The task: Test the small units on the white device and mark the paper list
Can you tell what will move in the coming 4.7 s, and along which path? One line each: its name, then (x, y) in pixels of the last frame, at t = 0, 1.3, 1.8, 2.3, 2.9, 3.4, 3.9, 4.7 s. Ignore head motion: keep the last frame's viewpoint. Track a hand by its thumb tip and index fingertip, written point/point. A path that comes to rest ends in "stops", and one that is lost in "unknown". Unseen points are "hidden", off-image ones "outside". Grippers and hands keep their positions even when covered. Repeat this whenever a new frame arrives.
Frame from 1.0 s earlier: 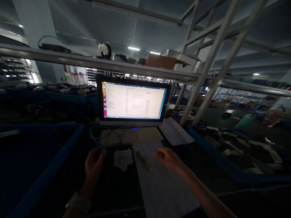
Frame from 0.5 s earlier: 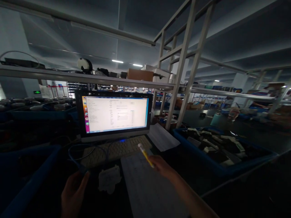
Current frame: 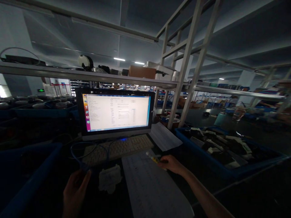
yellow utility knife: (156, 160) (150, 167) stops
white pen: hidden (180, 147) (171, 144) (177, 147) (178, 147) (179, 148) (179, 149) (182, 155)
right hand: (157, 164)/(160, 166) (173, 151)/(175, 152) (177, 150)/(177, 151) (179, 152)/(181, 151) (180, 151)/(180, 150) (178, 151)/(179, 152) stops

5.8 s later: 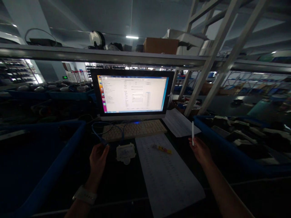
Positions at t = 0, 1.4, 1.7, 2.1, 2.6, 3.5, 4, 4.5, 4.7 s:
yellow utility knife: (163, 149) (163, 149) (163, 149) (163, 149) (163, 149) (163, 149) (179, 142) (186, 142) (186, 142)
white pen: (193, 133) (196, 140) (196, 139) (197, 138) (197, 137) (170, 149) (188, 152) (183, 173) (231, 170)
paper list: (167, 171) (167, 171) (167, 171) (167, 171) (167, 171) (167, 171) (167, 171) (163, 166) (193, 166)
right hand: (192, 138)/(193, 138) (192, 140)/(196, 142) (193, 139)/(195, 141) (194, 139)/(196, 141) (193, 140)/(196, 140) (167, 155)/(167, 151) (183, 157)/(180, 150) (187, 182)/(177, 171) (212, 176)/(201, 164)

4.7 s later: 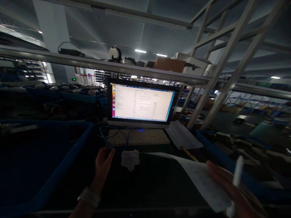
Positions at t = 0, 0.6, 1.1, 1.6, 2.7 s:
white pen: (236, 185) (173, 169) (178, 171) (175, 170) (172, 172)
paper list: (200, 176) (164, 155) stops
right hand: (217, 191)/(207, 176) (168, 183)/(164, 165) (166, 163)/(167, 165) (160, 163)/(164, 172) (159, 171)/(165, 179)

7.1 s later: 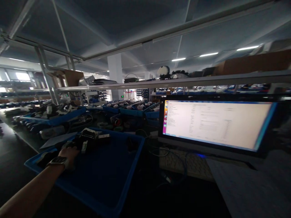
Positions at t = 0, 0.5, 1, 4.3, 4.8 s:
small white electronic unit: (71, 147) (138, 178) (188, 194) hidden (187, 187)
left hand: (75, 155)/(79, 154) (153, 197)/(143, 166) outside/(180, 187) unknown

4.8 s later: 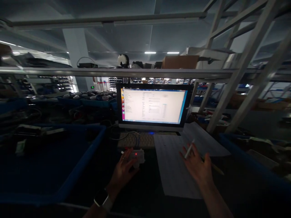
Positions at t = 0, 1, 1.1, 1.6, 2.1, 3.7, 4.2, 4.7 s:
white pen: (189, 150) (183, 148) (184, 143) (194, 154) (192, 147) (188, 149) (187, 147) (189, 149)
blue cable: (134, 136) (134, 136) (134, 136) (134, 136) (134, 136) (123, 131) (127, 122) (136, 123)
left hand: (135, 166)/(136, 159) (138, 169)/(138, 160) (138, 169)/(138, 160) (138, 168)/(138, 160) (138, 169)/(139, 161) (123, 149)/(121, 149) (126, 153)/(125, 148) (133, 154)/(132, 149)
right hand: (207, 151)/(192, 144) (207, 152)/(192, 146) (206, 152)/(191, 146) (197, 151)/(192, 149) (207, 151)/(192, 145) (193, 151)/(191, 148) stops

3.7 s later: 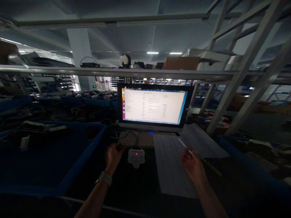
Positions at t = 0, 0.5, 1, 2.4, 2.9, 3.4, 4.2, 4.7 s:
white pen: (186, 149) (185, 147) (188, 149) (237, 172) (237, 172) (237, 172) (244, 172) (247, 176)
blue cable: (123, 130) (127, 121) (136, 122) (139, 128) (138, 128) (138, 128) (125, 123) (117, 127)
left hand: (123, 148)/(121, 147) (125, 151)/(124, 147) (132, 152)/(132, 148) (131, 155)/(131, 150) (131, 156)/(131, 150) (131, 156)/(131, 151) (125, 152)/(122, 149) (121, 149)/(116, 147)
right hand: (191, 151)/(189, 148) (190, 150)/(189, 148) (190, 150)/(188, 146) (224, 174)/(222, 167) (224, 174)/(222, 167) (224, 174)/(222, 167) (230, 172)/(233, 163) (238, 174)/(235, 168)

